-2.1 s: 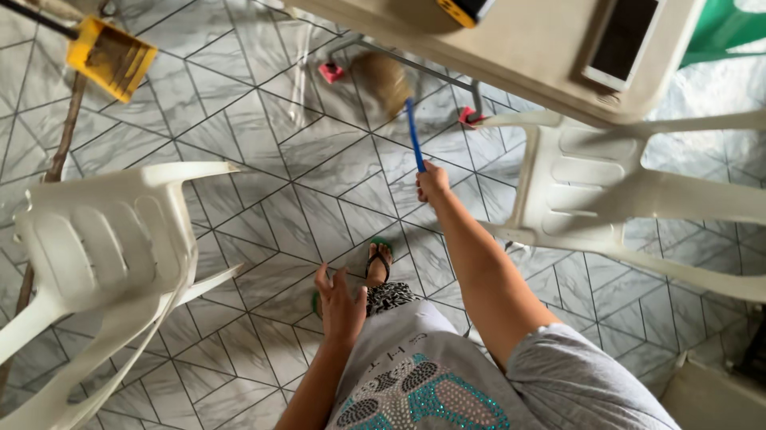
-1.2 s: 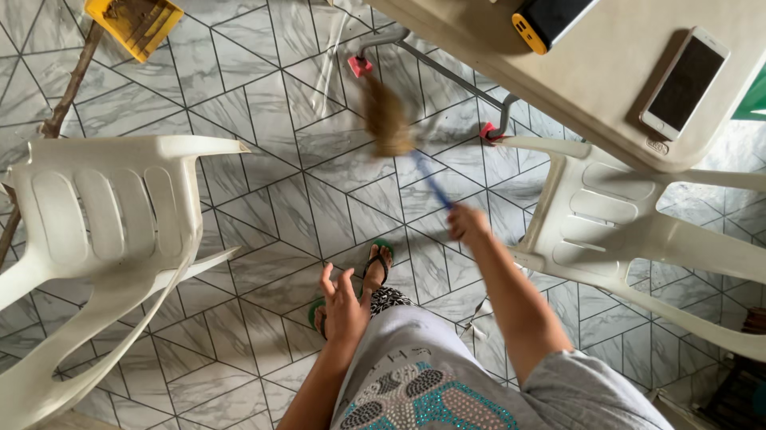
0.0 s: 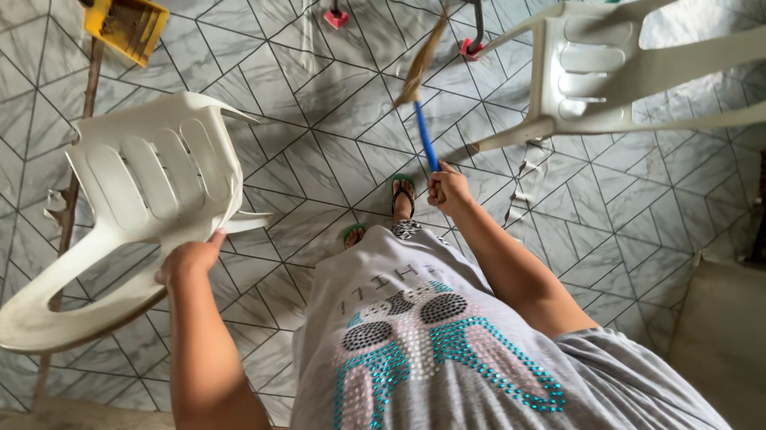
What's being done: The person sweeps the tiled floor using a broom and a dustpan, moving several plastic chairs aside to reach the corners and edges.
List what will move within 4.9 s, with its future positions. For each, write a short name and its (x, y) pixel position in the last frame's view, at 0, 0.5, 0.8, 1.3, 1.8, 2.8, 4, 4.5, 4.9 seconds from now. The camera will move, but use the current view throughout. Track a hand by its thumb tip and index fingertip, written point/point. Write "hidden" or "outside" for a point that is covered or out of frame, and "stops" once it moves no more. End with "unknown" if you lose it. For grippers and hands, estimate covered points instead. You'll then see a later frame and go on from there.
straw broom with blue handle: (419, 110) (372, 175) (387, 166) (462, 117) (475, 101) (337, 106) outside outside outside
white plastic chair: (144, 197) (180, 184) (279, 159) (398, 92) (421, 73) (421, 46) stops
left hand: (223, 230)/(194, 248) (284, 185)/(270, 194) (393, 179)/(380, 186) (515, 145)/(495, 153) (542, 135)/(509, 142) (269, 77)/(274, 100) outside outside outside
right hand: (434, 175)/(436, 160) (406, 188)/(412, 202) (427, 172)/(427, 188) (490, 141)/(495, 157) (498, 128)/(473, 127) (312, 108)/(309, 105) outside outside outside

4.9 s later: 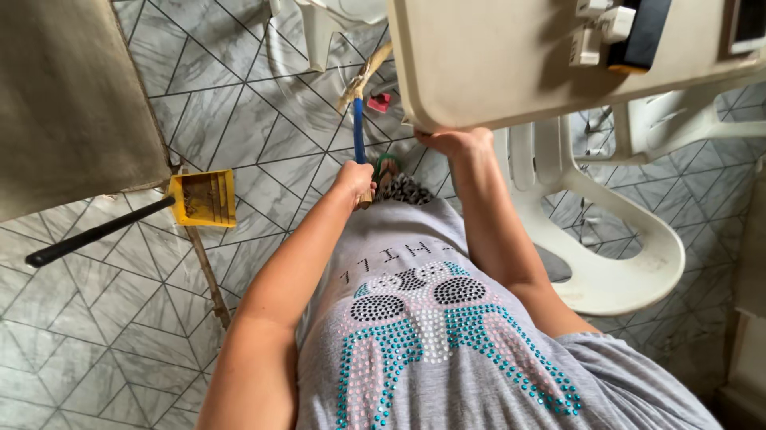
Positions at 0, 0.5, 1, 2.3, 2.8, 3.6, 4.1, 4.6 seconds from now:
straw broom with blue handle: (358, 107) (346, 108) (348, 102) (354, 97) (354, 91) (347, 89) (344, 87) (343, 82)
left hand: (368, 169)/(372, 174) (358, 167)/(362, 172) (358, 161)/(362, 168) (360, 158)/(364, 165) (355, 154)/(360, 160) (355, 150)/(357, 158) stops

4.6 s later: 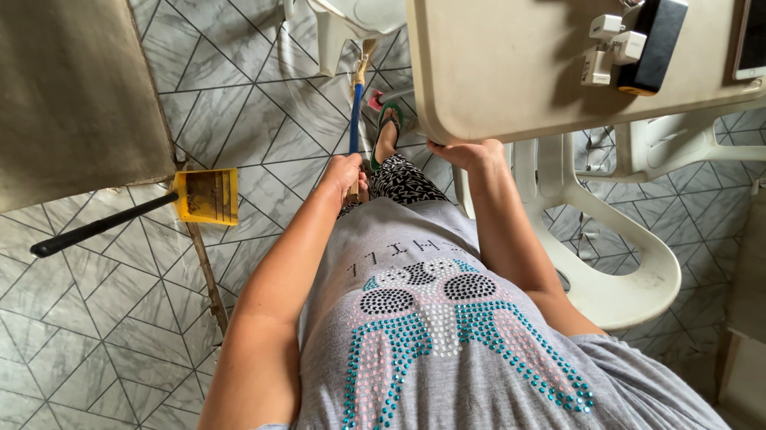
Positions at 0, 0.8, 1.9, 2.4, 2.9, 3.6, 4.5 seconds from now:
straw broom with blue handle: (358, 94) (343, 82) (360, 125) (352, 104) (384, 172) (420, 152) (378, 204)
left hand: (360, 161)/(363, 167) (354, 136)/(357, 143) (391, 193)/(379, 177) (349, 218)/(339, 208) (349, 223)/(343, 211) (381, 247)/(375, 236) (393, 264)/(386, 252)
right hand: (476, 121)/(453, 108) (484, 129)/(464, 116) (379, 174)/(380, 178) (372, 168)/(370, 161) (426, 253)/(422, 245) (444, 210)/(444, 208) (391, 262)/(389, 264)

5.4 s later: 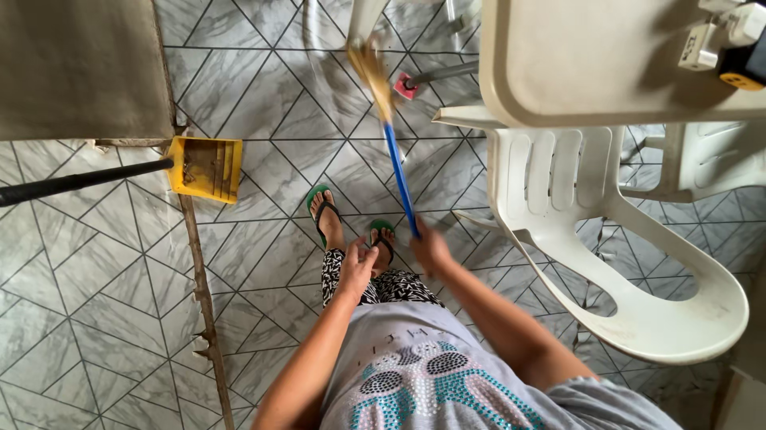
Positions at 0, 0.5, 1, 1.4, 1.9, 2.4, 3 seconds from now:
straw broom with blue handle: (389, 129) (393, 116) (380, 78) (336, 105) (215, 104) outside outside
left hand: (376, 247)/(366, 237) (365, 236)/(358, 227) (346, 233)/(340, 222) (312, 221)/(311, 217) (294, 219)/(285, 212) (284, 150)/(273, 150) (264, 89)/(257, 93)
right hand: (414, 237)/(415, 214) (410, 226)/(409, 206) (394, 200)/(394, 180) (373, 150)/(369, 144) (312, 161)/(306, 156) (271, 52)/(271, 53) (265, 14)/(262, 1)

